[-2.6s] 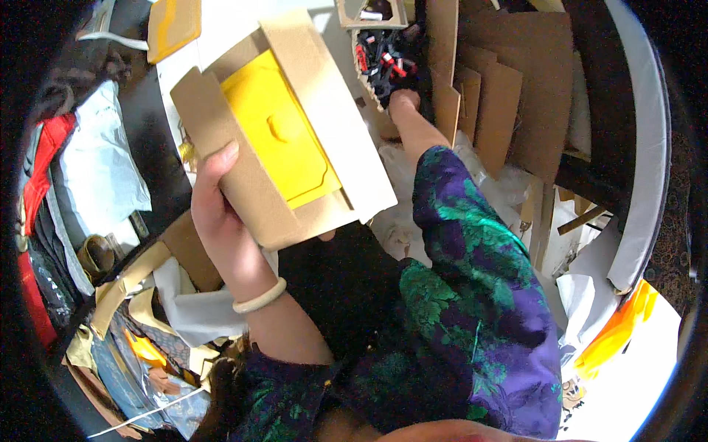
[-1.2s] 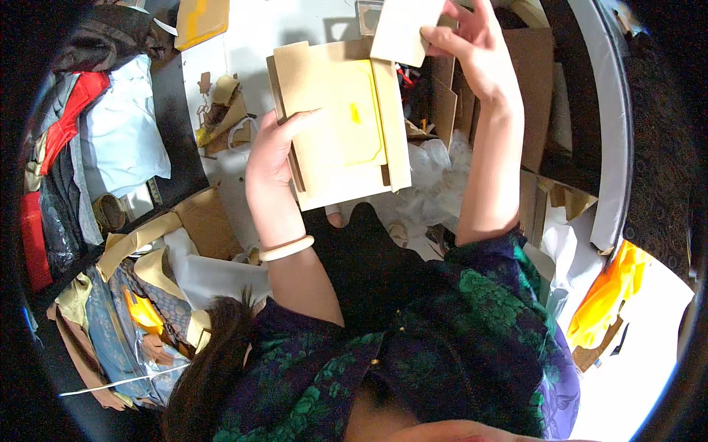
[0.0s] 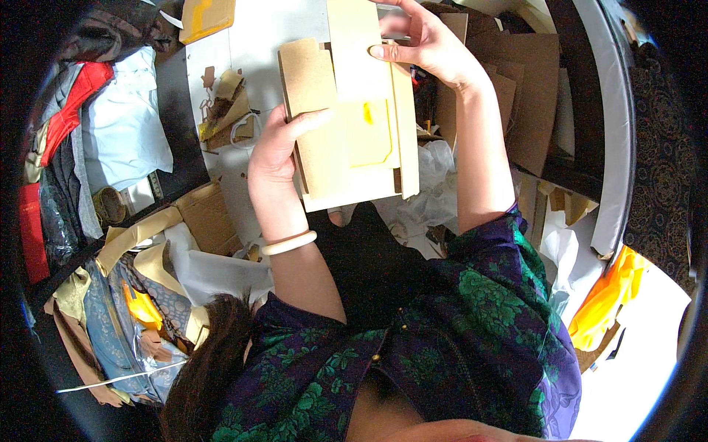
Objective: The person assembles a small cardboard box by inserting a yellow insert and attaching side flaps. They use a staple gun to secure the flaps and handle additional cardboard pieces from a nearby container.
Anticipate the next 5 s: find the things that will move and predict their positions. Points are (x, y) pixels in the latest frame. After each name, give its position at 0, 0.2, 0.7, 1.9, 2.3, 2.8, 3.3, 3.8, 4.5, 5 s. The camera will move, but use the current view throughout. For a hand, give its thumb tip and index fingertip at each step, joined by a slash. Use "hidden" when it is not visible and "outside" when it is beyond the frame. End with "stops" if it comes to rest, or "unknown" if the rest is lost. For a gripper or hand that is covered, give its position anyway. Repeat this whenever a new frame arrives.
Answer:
large cardboard base panel: (363, 186) (362, 184) (364, 183) (372, 174) (371, 174) (388, 184) (405, 282) (423, 388) (418, 418) (429, 425)
yellow rectangular insert: (370, 120) (369, 119) (371, 119) (364, 106) (374, 104) (397, 109) (439, 205) (465, 357) (446, 401) (457, 407)
wide cardboard strip: (319, 119) (318, 119) (318, 117) (314, 118) (327, 111) (360, 110) (407, 208) (431, 366) (423, 407) (435, 410)
narrow cardboard strip: (405, 124) (405, 125) (408, 123) (413, 101) (402, 103) (421, 112) (459, 207) (479, 353) (460, 397) (471, 406)
left hand: (324, 117)/(327, 95) (325, 117)/(327, 94) (328, 111)/(328, 96) (321, 109)/(320, 87) (336, 108)/(335, 85) (370, 104)/(365, 81) (413, 212)/(396, 158) (439, 380)/(443, 335) (436, 414)/(436, 389) (447, 416)/(450, 393)
right hand: (372, 54)/outside (370, 55)/outside (371, 58)/outside (422, 76)/(420, 85) (404, 82)/(408, 85) (415, 90)/(424, 95) (464, 178)/(471, 186) (494, 351)/(494, 334) (468, 397)/(469, 387) (477, 407)/(478, 397)

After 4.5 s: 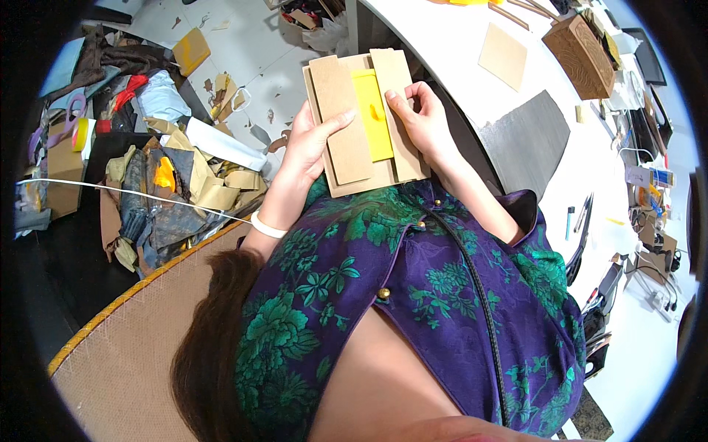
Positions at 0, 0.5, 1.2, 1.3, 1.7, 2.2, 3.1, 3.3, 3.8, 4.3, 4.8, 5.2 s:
large cardboard base panel: (379, 176) (391, 172) (385, 168) (385, 167) (382, 167) (378, 166) (378, 168) (378, 167) (380, 169) (382, 168) (383, 166) (398, 156)
yellow rectangular insert: (373, 114) (385, 110) (381, 106) (380, 106) (377, 106) (375, 106) (373, 108) (373, 108) (374, 109) (375, 109) (379, 105) (389, 98)
wide cardboard strip: (341, 119) (352, 113) (347, 109) (347, 109) (345, 109) (344, 109) (343, 110) (342, 111) (343, 112) (344, 112) (347, 106) (352, 98)
narrow cardboard strip: (399, 115) (416, 110) (408, 103) (408, 102) (405, 103) (402, 104) (398, 106) (397, 107) (399, 108) (400, 106) (410, 103) (534, 117)
left hand: (352, 113)/(339, 94) (363, 108)/(351, 87) (321, 95)/(336, 81) (324, 97)/(337, 81) (329, 97)/(336, 83) (328, 93)/(335, 81) (346, 101)/(340, 90) (346, 102)/(341, 90) (350, 104)/(342, 91) (351, 103)/(343, 89) (354, 98)/(347, 84) (361, 91)/(353, 77)
right hand: (388, 93)/(401, 101) (402, 91)/(413, 98) (396, 86)/(408, 96) (396, 86)/(407, 96) (395, 86)/(406, 96) (393, 87)/(403, 97) (393, 87)/(398, 97) (392, 87)/(398, 97) (391, 89)/(399, 97) (389, 91)/(400, 96) (401, 86)/(410, 94) (535, 98)/(535, 98)

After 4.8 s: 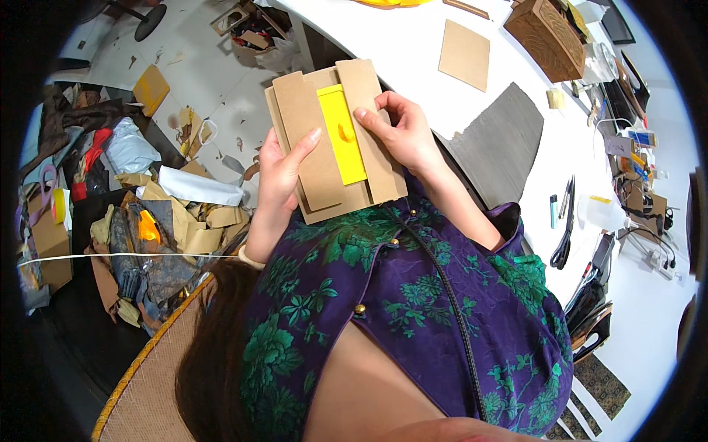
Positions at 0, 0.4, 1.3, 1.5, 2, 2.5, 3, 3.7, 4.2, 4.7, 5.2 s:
large cardboard base panel: (356, 197) (370, 184) (360, 59) (352, 59) (344, 59) (329, 49) (355, 77) (352, 79) (354, 79) (321, 81) (210, 121)
yellow rectangular insert: (342, 134) (351, 125) (358, 115) (352, 117) (346, 118) (334, 101) (335, 105) (330, 101) (331, 103) (299, 99) (180, 115)
wide cardboard strip: (309, 141) (313, 132) (320, 127) (313, 129) (307, 131) (298, 127) (298, 126) (293, 127) (295, 128) (277, 137) (173, 142)
narrow cardboard strip: (372, 131) (504, 120) (521, 126) stops
left hand: (314, 133)/(305, 116) (320, 125)/(310, 108) (327, 120)/(314, 101) (321, 120)/(310, 103) (315, 122)/(306, 104) (302, 115)/(294, 98) (301, 114)/(293, 97) (297, 113)/(291, 99) (298, 114)/(291, 100) (284, 124)/(276, 112) (170, 127)/(167, 132)
right hand: (361, 111)/(371, 116) (504, 97)/(504, 95) (349, 168)/(374, 97) (358, 183)/(364, 107) (364, 172)/(364, 113) (350, 194)/(339, 142) (360, 156)/(361, 117) (341, 186)/(342, 144) (339, 182)/(346, 122) (304, 189)/(292, 133) (255, 80)/(256, 77)

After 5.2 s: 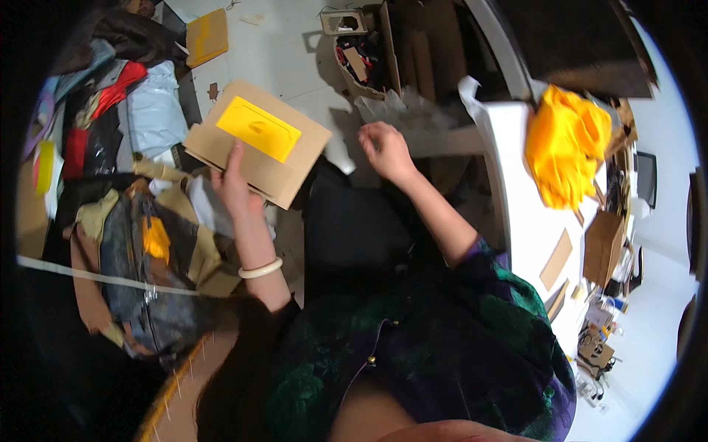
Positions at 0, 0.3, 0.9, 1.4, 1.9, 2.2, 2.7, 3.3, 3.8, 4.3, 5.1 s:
large cardboard base panel: (297, 164) (319, 84) (319, 92) (334, 98) (345, 94) (348, 94) (347, 97) stops
yellow rectangular insert: (259, 129) (290, 59) (300, 65) (320, 68) (332, 67) (335, 68) (337, 70) (336, 72) (338, 71) (338, 73) (337, 77)
wide cardboard strip: (236, 160) (269, 83) (272, 76) (290, 73) (302, 77) (307, 80) (308, 82) (308, 84) (311, 82) (310, 85) (310, 89)
short cardboard piece: (355, 60) (357, 62) (344, 21) (322, 38) (321, 42) (319, 44) (317, 47) (318, 46) (316, 47) (314, 48) (310, 51)
left hand: (242, 141)/(230, 137) (270, 65)/(258, 66) (280, 65)/(274, 61) (297, 62)/(294, 56) (308, 59)/(305, 56) (314, 57)/(307, 53) (315, 59)/(304, 53) (317, 61)/(307, 55) (323, 58)/(301, 49) (321, 58)/(304, 52) (318, 66)/(306, 55)
right hand: (364, 139)/(365, 134) (359, 80)/(367, 76) (347, 42)/(355, 15) (339, 52)/(321, 25) (328, 35)/(335, 24) (327, 36)/(334, 25) (329, 40)/(336, 28) (331, 38)/(337, 27) (334, 39)/(340, 29) (333, 40)/(339, 31) (331, 43)/(337, 36)

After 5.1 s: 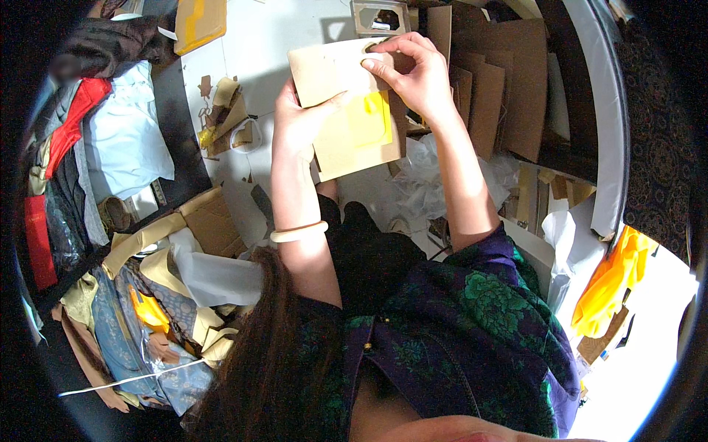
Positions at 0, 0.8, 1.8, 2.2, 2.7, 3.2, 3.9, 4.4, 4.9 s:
large cardboard base panel: (382, 152) (376, 158) (333, 101) (337, 96) (330, 83) (348, 84) (528, 350) (552, 370) (556, 382)
yellow rectangular insert: (371, 114) (366, 117) (292, 85) (294, 80) (284, 78) (302, 73) (539, 335) (560, 359) (558, 373)
wide cardboard strip: (330, 127) (327, 133) (264, 122) (266, 121) (267, 121) (289, 114) (502, 349) (534, 364) (532, 380)
short cardboard piece: (335, 71) (331, 73) (263, 51) (252, 51) (233, 71) (259, 44) (585, 314) (594, 324) (577, 362)
black and red spring clamp: hidden hidden hidden (401, 49) (397, 92) (376, 147) (550, 335) (567, 353) (567, 353)
left hand: (345, 94)/(327, 71) (337, 91)/(317, 75) (252, 84)/(232, 81) (251, 82)/(235, 81) (237, 95)/(237, 92) (261, 77)/(262, 72) (550, 338)/(551, 312) (565, 353)/(560, 316) (538, 389)/(565, 349)
right hand: (368, 62)/(379, 51) (362, 68)/(373, 55) (386, 63)/(394, 66) (384, 50)/(400, 60) (392, 89)/(390, 87) (383, 130)/(377, 139) (542, 350)/(554, 347) (542, 390)/(547, 364) (547, 385)/(547, 365)

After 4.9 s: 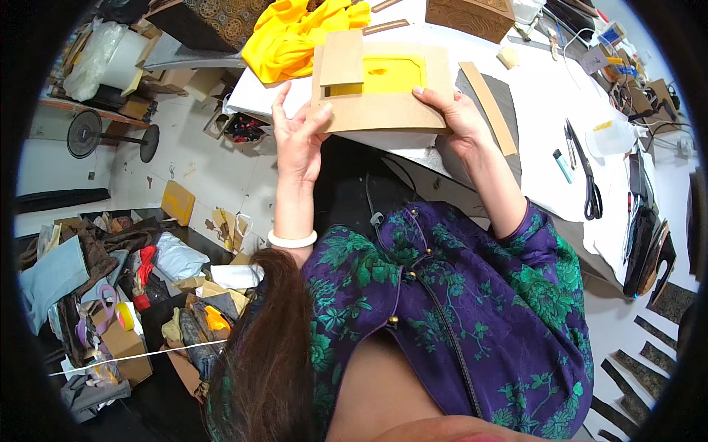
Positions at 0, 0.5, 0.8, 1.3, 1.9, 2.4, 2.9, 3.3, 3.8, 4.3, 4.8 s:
large cardboard base panel: (435, 75) (440, 80) (437, 85) (435, 94) (430, 86) (430, 86) (432, 85) (432, 84) (432, 85) (381, 77) (386, 78)
yellow rectangular insert: (387, 75) (389, 85) (384, 91) (383, 102) stops
wide cardboard strip: (378, 113) (390, 118) (388, 128) (390, 139) (375, 118) (377, 133) stops
short cardboard piece: (342, 59) (355, 65) (348, 63) (344, 67) stops
left hand: (329, 111)/(296, 87) (353, 130)/(343, 104) (340, 119)/(332, 107) (359, 134)/(351, 113) (305, 106)/(348, 109) (353, 132)/(351, 114) (357, 130)/(352, 114) (343, 117)/(347, 112) (359, 131)/(352, 114) stops
right hand: (415, 91)/(418, 88) (425, 95)/(429, 96) (423, 103)/(428, 99) (425, 128)/(454, 90) (444, 120)/(428, 105) (423, 146)/(420, 118) (424, 145)/(422, 118) (424, 141)/(423, 117) (424, 144)/(422, 118) (409, 143)/(400, 73) (412, 140)/(398, 81)

